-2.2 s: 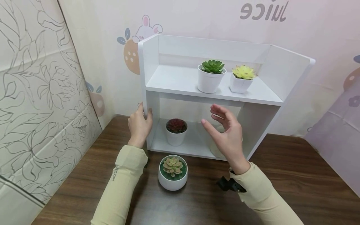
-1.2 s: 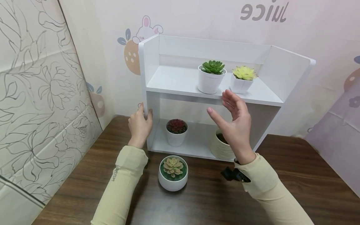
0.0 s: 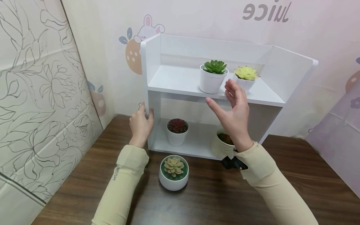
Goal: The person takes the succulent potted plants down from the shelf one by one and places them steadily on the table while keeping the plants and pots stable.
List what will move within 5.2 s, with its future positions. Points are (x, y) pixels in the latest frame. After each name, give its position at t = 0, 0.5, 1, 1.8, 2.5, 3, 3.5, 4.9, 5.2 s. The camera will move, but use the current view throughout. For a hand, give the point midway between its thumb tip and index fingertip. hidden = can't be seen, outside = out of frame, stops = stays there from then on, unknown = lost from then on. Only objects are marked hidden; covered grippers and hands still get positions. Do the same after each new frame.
green succulent in round white pot: (213, 77) (213, 77) (213, 77) (213, 77) (212, 77) (213, 78) (214, 80) (217, 109) (215, 115)
right hand: (224, 90) (223, 86) (220, 83) (219, 79) (218, 78) (219, 79) (219, 83) (224, 112) (223, 118)

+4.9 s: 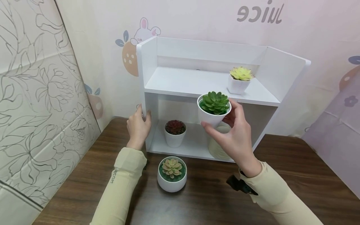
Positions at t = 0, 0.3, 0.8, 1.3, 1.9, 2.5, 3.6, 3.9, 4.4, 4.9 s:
green succulent in round white pot: (213, 109) (212, 115) (212, 122) (212, 128) (210, 138) (208, 144) (205, 156) (203, 160) (202, 165) (201, 168)
right hand: (220, 112) (219, 119) (218, 124) (219, 131) (215, 139) (214, 145) (210, 157) (209, 162) (208, 166) (207, 170)

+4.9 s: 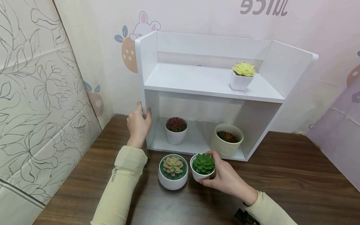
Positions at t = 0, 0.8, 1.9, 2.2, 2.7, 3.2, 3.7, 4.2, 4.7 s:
green succulent in round white pot: (202, 167) (202, 172) (203, 174) stops
right hand: (208, 168) (208, 173) (208, 175) (209, 176) (209, 177) (208, 175) (209, 172) (208, 171) (211, 167)

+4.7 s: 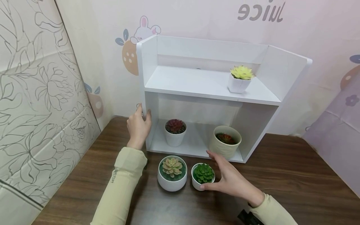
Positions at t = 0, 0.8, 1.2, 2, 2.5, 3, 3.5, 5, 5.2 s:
right hand: (210, 168) (212, 162) (216, 155) (225, 140) (230, 134) (237, 126) (242, 116) (251, 89) (251, 88)

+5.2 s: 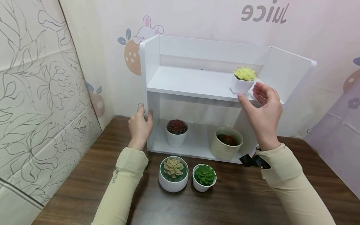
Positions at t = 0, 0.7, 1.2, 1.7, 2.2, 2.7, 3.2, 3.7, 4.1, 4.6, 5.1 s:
yellow succulent in small angular white pot: (244, 81) (244, 81) (243, 81) (243, 81) (245, 81) (248, 82) (254, 86) (257, 94) (257, 104) (253, 117) (247, 128)
right hand: (254, 89) (249, 85) (248, 83) (248, 81) (250, 81) (251, 82) (257, 87) (261, 96) (261, 108) (259, 119) (254, 131)

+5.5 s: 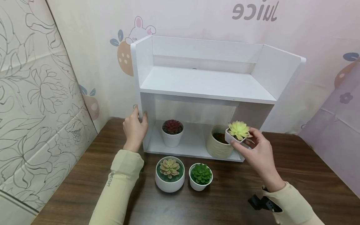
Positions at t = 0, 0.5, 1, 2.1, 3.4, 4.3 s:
yellow succulent in small angular white pot: (237, 133) (234, 141) (230, 148) (225, 164) (223, 174) (226, 175)
right hand: (244, 136) (240, 144) (237, 151) (231, 167) (230, 176) (232, 178)

